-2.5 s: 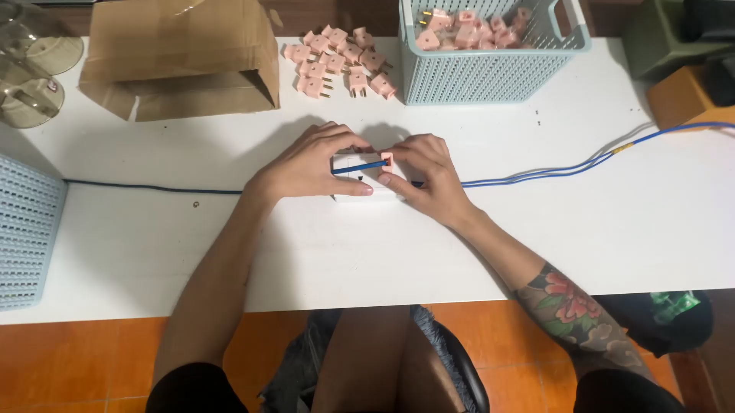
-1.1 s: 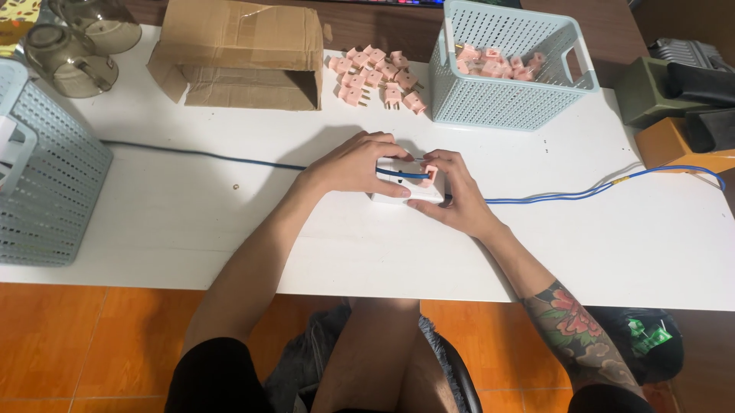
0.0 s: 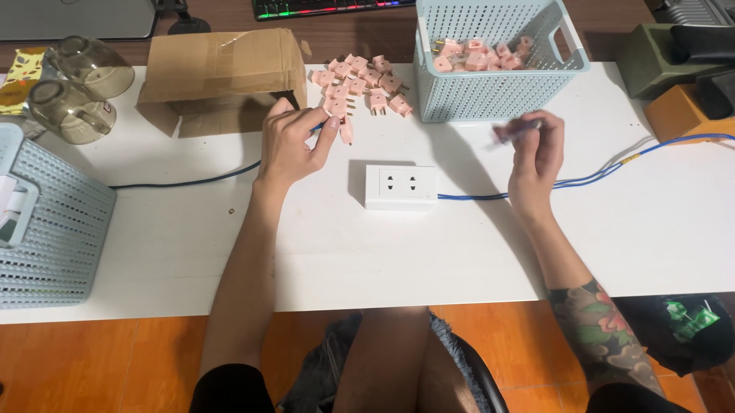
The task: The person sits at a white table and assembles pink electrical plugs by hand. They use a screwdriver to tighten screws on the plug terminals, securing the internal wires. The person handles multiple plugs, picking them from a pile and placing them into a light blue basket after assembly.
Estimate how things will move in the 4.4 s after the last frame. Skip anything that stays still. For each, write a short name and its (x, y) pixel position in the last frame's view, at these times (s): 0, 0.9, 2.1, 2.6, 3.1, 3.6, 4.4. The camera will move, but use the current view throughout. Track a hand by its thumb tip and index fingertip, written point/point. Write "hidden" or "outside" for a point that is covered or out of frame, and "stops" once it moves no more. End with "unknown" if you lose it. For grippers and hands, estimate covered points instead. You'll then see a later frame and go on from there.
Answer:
pink plug with blue cord: (346, 131) (342, 131) (387, 183) (389, 191) (399, 200) stops
white socket box: (401, 187) (409, 134) stops
clear purple screwdriver: (516, 131) (449, 151) (416, 190) (410, 195) (431, 159) (416, 180) (410, 181)
left hand: (337, 121)/(325, 133) (325, 116)/(315, 142) (353, 183)/(359, 182) (384, 193)/(378, 186) (396, 212)/(396, 194) (403, 212)/(390, 198) (409, 214)/(395, 203)
right hand: (533, 130)/(525, 118) (409, 159)/(417, 126) (402, 187)/(403, 176) (394, 197)/(393, 185) (422, 174)/(422, 148) (416, 188)/(417, 167) (412, 190)/(414, 164)

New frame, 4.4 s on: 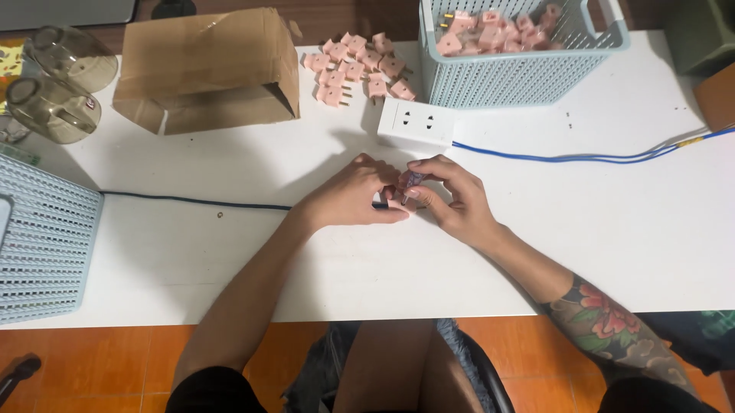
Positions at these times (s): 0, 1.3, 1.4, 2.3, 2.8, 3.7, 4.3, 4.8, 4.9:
clear purple screwdriver: (408, 184) (411, 182) (413, 188) (415, 188) (416, 191) (416, 189) (417, 182) (486, 134) (478, 142)
left hand: (409, 216)/(395, 204) (413, 224)/(395, 208) (412, 225)/(394, 208) (414, 226)/(395, 208) (418, 230)/(398, 208) (407, 224)/(395, 208) (408, 214)/(400, 203) (389, 189)/(408, 173) (381, 183)/(404, 172)
right hand: (410, 193)/(412, 165) (410, 187)/(405, 165) (418, 182)/(410, 163) (423, 182)/(409, 157) (417, 188)/(410, 164) (409, 196)/(403, 163) (409, 193)/(408, 157) (484, 142)/(485, 113) (462, 142)/(471, 106)

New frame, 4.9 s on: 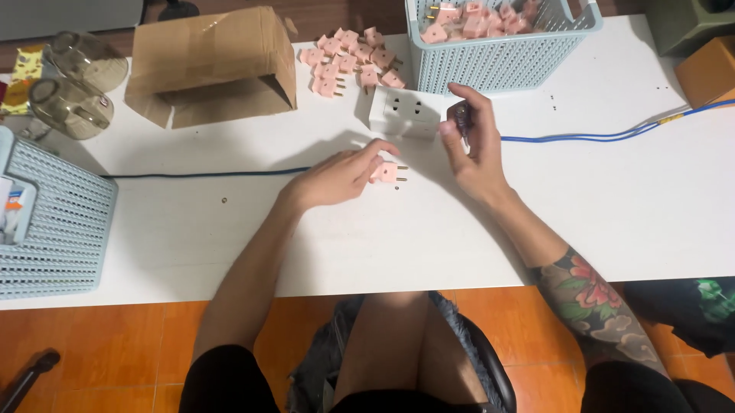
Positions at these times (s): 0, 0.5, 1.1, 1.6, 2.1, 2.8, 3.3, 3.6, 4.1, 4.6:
pink plug with blue cord: (386, 172) (333, 127) (327, 122) (329, 123) (332, 124) (331, 123) (328, 122) (335, 129) (390, 174) (387, 179)
clear purple screwdriver: (462, 119) (429, 191) (429, 190) (424, 189) (415, 184) (402, 176) (383, 171) (388, 162) (418, 182) (415, 184)
small metal screw: hidden (380, 157) (380, 157) (380, 157) (380, 157) (378, 153) (356, 153) (343, 152) hidden hidden
tiny metal nut: (396, 188) (394, 190) (389, 190) (390, 182) (382, 168) (365, 161) (353, 156) (346, 153) hidden hidden
left hand: (374, 163)/(395, 153) (313, 118)/(333, 111) (303, 113)/(326, 106) (308, 115)/(328, 108) (307, 117)/(331, 111) (308, 114)/(331, 109) (308, 114)/(326, 106) (316, 119)/(330, 113) (378, 159)/(383, 155) (381, 195)/(386, 162)
right hand: (447, 121)/(453, 86) (407, 191)/(399, 191) (408, 187)/(396, 192) (408, 186)/(396, 181) (396, 177)/(385, 172) (391, 169)/(379, 158) (369, 165)/(365, 156) (368, 159)/(365, 150) (389, 188)/(391, 163) (394, 192)/(395, 174)

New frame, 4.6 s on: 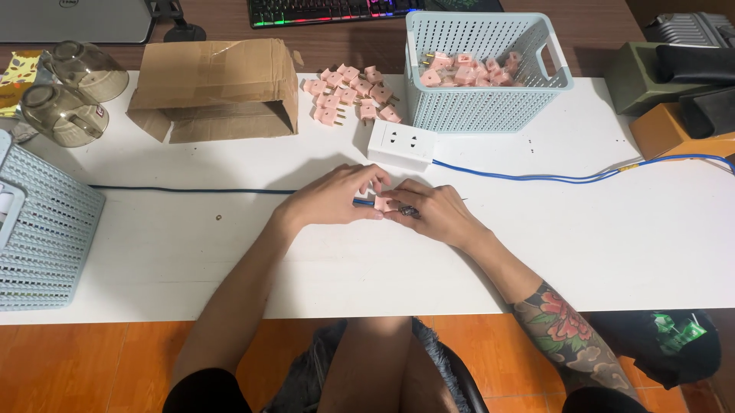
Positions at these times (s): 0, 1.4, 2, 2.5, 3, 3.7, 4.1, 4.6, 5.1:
clear purple screwdriver: (409, 210) (431, 188) (446, 155) (424, 174) (417, 177) (417, 181) (407, 188) stops
left hand: (379, 218)/(384, 187) (393, 216)/(392, 202) (394, 215)/(393, 201) (393, 217)/(388, 204) (395, 217)/(391, 203) (395, 216)/(390, 202) (398, 217)/(384, 207) (397, 215)/(380, 208) (399, 214)/(383, 202)
right hand: (389, 216)/(390, 199) (414, 185)/(416, 179) (439, 161)/(442, 132) (421, 178)/(419, 155) (414, 183)/(412, 163) (415, 186)/(410, 163) (408, 190)/(401, 171) (413, 183)/(407, 162) (410, 186)/(406, 161)

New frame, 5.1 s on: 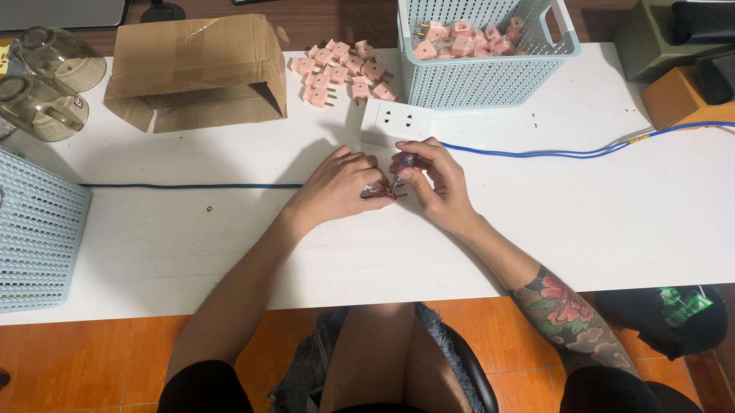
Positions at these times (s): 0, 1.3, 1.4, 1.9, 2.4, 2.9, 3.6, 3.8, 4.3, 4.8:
clear purple screwdriver: (402, 169) (402, 166) (408, 163) (433, 142) (423, 146) (427, 145) (425, 147) (423, 148) stops
left hand: (395, 199)/(378, 187) (394, 197)/(379, 186) (393, 199)/(379, 185) (348, 158)/(342, 146) (348, 173)/(350, 160) (371, 184)/(372, 164) (390, 220)/(378, 202) (390, 217)/(377, 202) (385, 211)/(375, 202) (384, 209)/(374, 202)
right hand: (404, 170)/(399, 144) (396, 174)/(396, 145) (407, 167)/(404, 138) (437, 144)/(446, 114) (425, 149)/(432, 118) (427, 147)/(436, 116) (418, 152)/(429, 124) (417, 155)/(430, 126) stops

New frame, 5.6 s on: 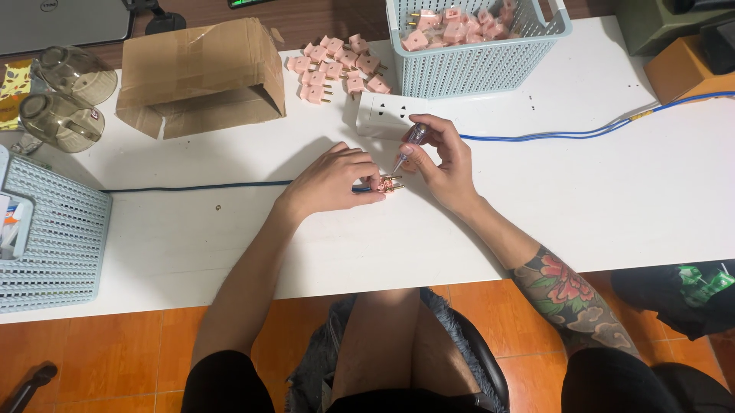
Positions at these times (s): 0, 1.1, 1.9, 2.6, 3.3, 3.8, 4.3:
clear purple screwdriver: (411, 142) (408, 145) (402, 149) (396, 152) stops
right hand: (402, 149)/(412, 118) (401, 152)/(408, 120) (396, 155)/(400, 126) (390, 159)/(391, 131) stops

